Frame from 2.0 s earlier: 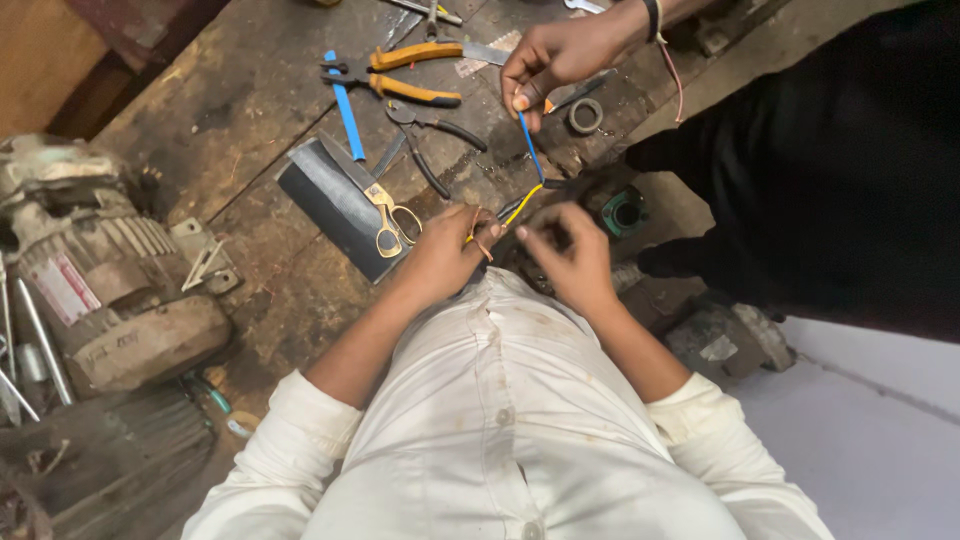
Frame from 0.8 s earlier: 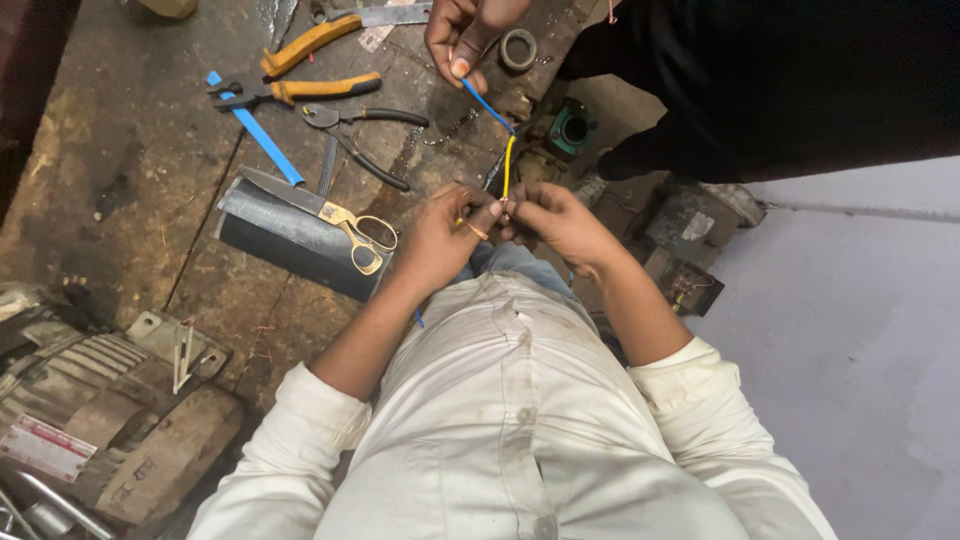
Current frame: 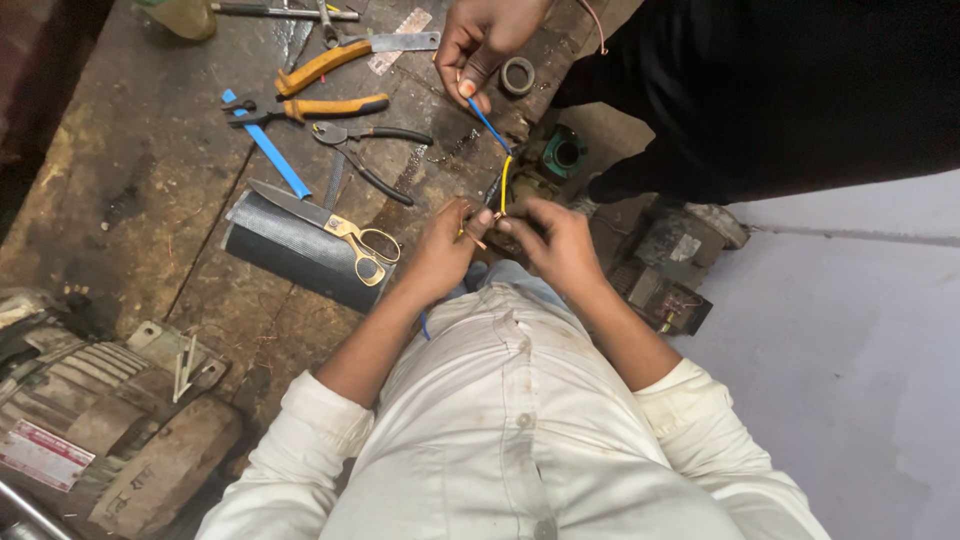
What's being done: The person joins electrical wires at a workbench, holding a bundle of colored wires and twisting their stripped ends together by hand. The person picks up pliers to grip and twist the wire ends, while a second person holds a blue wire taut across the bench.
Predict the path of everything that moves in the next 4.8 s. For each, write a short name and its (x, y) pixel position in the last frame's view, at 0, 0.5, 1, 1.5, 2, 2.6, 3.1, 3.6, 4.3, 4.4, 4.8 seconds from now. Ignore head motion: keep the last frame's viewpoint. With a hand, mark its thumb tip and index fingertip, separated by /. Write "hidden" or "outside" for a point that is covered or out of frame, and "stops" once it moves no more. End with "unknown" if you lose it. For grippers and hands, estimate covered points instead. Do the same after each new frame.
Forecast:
bundle of colored electrical wires: (501, 210) (503, 209) (496, 199) (495, 197) (499, 187) (497, 179) (497, 180) (504, 182) stops
left hand: (489, 215)/(479, 220) (466, 236)/(463, 223) (488, 226)/(478, 216) (494, 212)/(488, 191) (494, 198)/(496, 193) (496, 190)/(499, 191) (494, 189)/(495, 188) (500, 191)/(500, 193) (503, 195)/(503, 193) stops
right hand: (504, 226)/(507, 214) (510, 219)/(512, 213) (504, 210)/(499, 208) (505, 212)/(501, 209) (509, 203)/(503, 198) (518, 206)/(506, 180) (500, 212)/(504, 192) (531, 212)/(528, 187) (531, 220)/(527, 196) (523, 220)/(518, 198) (529, 211)/(528, 205)

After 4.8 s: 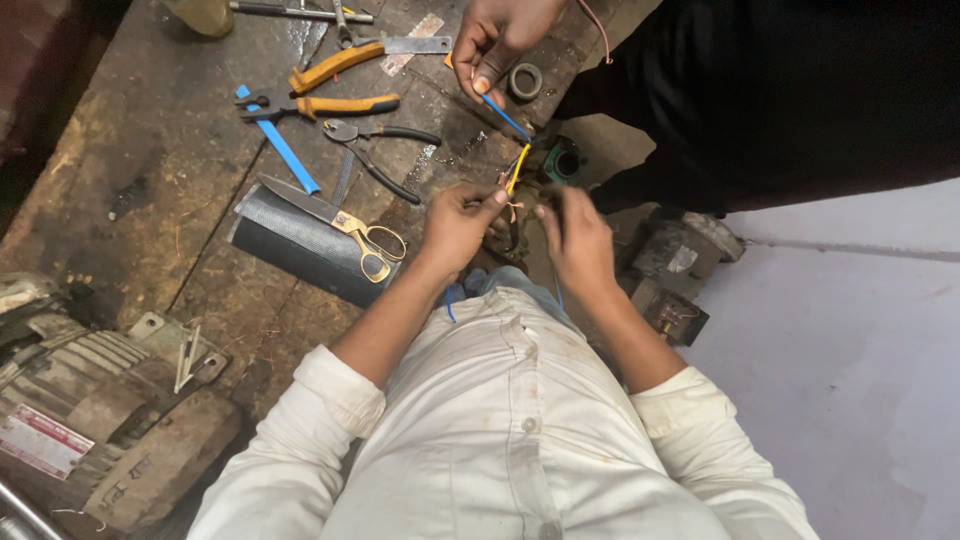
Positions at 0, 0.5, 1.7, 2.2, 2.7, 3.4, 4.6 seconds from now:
bundle of colored electrical wires: (510, 187) (511, 190) (508, 193) (510, 195) (509, 195) (503, 208) (511, 201)
left hand: (505, 196)/(506, 196) (506, 197)/(504, 197) (504, 203)/(503, 203) (505, 203)/(503, 203) (503, 201)/(498, 200) (502, 227)/(492, 198) (509, 219)/(520, 213)
right hand: (536, 208)/(535, 202) (529, 210)/(534, 204) (525, 220)/(531, 210) (522, 224)/(528, 209) (523, 216)/(522, 219) (519, 215)/(524, 230) (532, 214)/(525, 228)

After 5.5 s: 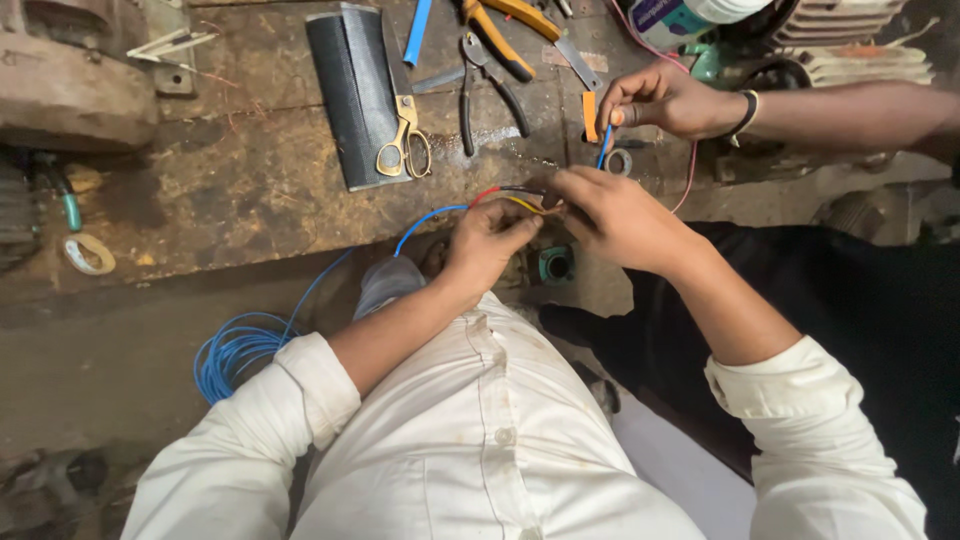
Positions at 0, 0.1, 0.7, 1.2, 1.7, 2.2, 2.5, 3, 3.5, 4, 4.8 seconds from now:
left hand: (535, 224)/(538, 215) (536, 223)/(538, 219) (536, 226)/(537, 221) (535, 227)/(541, 220) (540, 224)/(540, 217) (541, 227)/(541, 224) (537, 231)/(536, 223) (538, 219)/(538, 217) (490, 196)/(485, 187) (507, 231)/(495, 213) (521, 224)/(512, 210)
right hand: (565, 220)/(549, 191) (568, 224)/(542, 198) (568, 210)/(551, 200) (577, 224)/(561, 214) (555, 197)/(566, 205) (574, 218)/(543, 208) (571, 236)/(551, 222) (561, 204)/(568, 208) (556, 223)/(544, 201) (544, 223)/(546, 205) (543, 237)/(546, 209)

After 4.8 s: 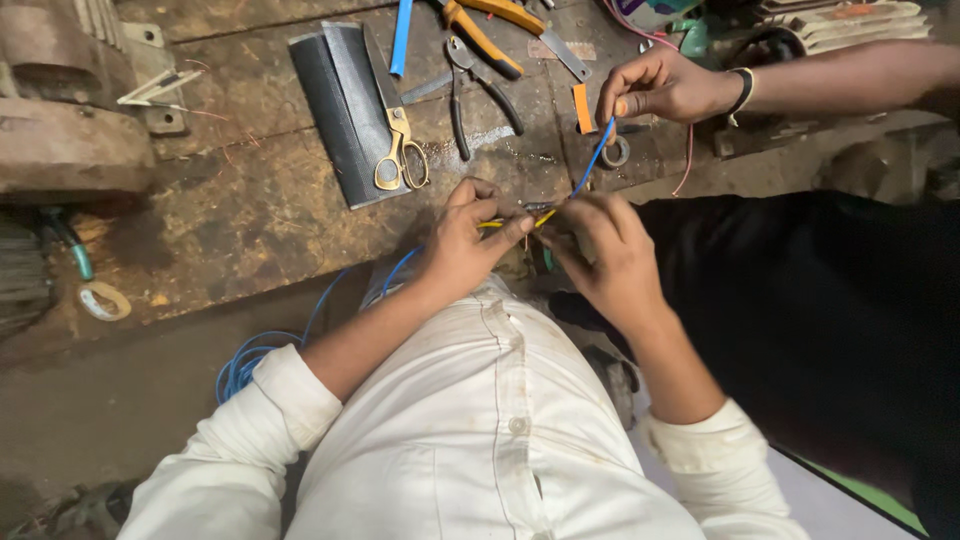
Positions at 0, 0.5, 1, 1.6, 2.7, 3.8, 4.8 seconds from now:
bundle of colored electrical wires: (533, 222) (522, 204) (533, 232) (544, 241) (538, 228) (534, 227) (530, 231)
left hand: (527, 228)/(516, 214) (513, 230)/(516, 218) (529, 241)/(527, 238) (531, 258)/(537, 241) (518, 241)/(530, 227) (515, 237)/(525, 222) (511, 240)/(521, 225)
right hand: (551, 240)/(551, 212) (552, 236)/(535, 219) (535, 250)/(539, 244) (550, 252)/(555, 266) (549, 261)/(562, 241) (530, 254)/(544, 242) (531, 247)/(535, 242)

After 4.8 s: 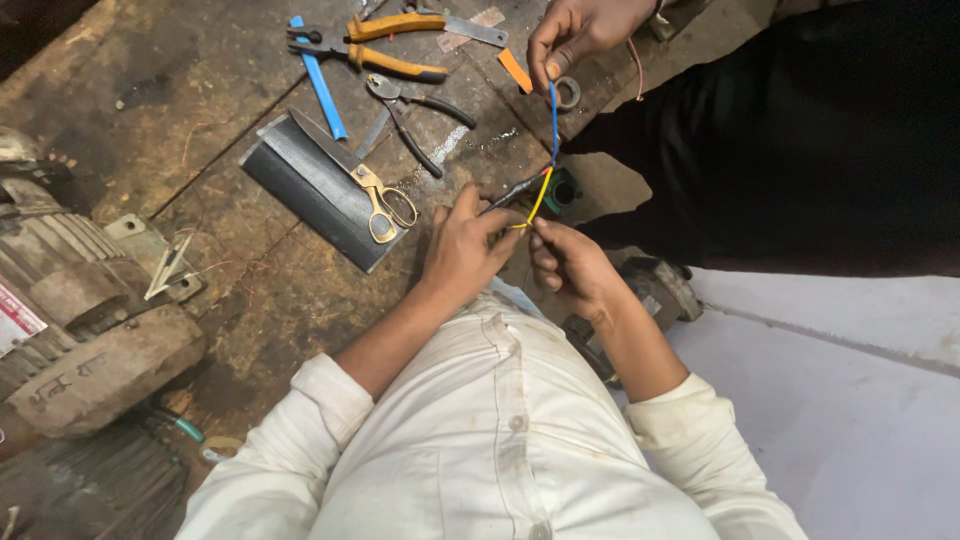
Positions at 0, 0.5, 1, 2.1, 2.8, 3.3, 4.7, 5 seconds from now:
bundle of colored electrical wires: (531, 218) (533, 216) (532, 209) (524, 210) (530, 201) (530, 208) (524, 215) (493, 237)
left hand: (519, 236)/(521, 218) (519, 236)/(523, 218) (509, 231)/(522, 208) (516, 221)/(511, 215) (525, 214)/(522, 208) (524, 216)/(519, 211) (512, 221)/(513, 212) (498, 240)/(510, 216)
right hand: (538, 230)/(540, 222) (541, 228)/(544, 232) (544, 222)/(539, 232) (524, 228)/(530, 221) (539, 218)/(528, 227) (530, 235)/(535, 223) (529, 231)/(527, 240) (437, 148)/(457, 121)

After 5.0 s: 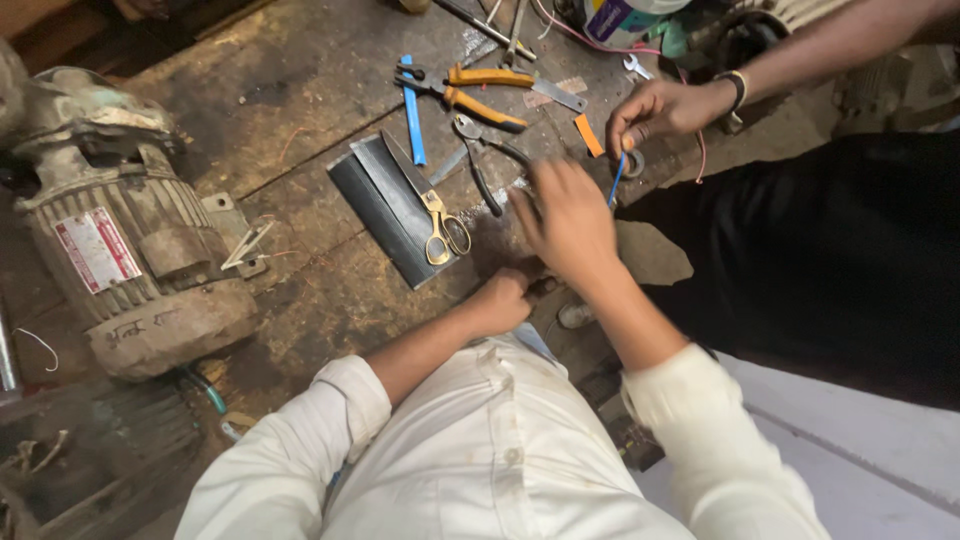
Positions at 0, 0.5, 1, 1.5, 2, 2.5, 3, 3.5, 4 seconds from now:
bundle of colored electrical wires: (540, 280) (539, 254) (555, 246) (573, 250) stops
yellow-handled pliers: (461, 87) (452, 89) (639, 283) (602, 319) (607, 314) (605, 311) (609, 323) (612, 328) (606, 318)
left hand: (545, 285)/(560, 265) (539, 261)/(545, 255) (556, 241)/(554, 251) (571, 251)/(571, 256) stops
right hand: (513, 190)/(536, 171) (440, 104)/(459, 75) (617, 318)/(617, 291) (608, 364)/(613, 337) (614, 355)/(621, 336) (617, 369)/(622, 308) (617, 355)/(597, 333) (623, 373)/(635, 352) (616, 362)/(630, 340)

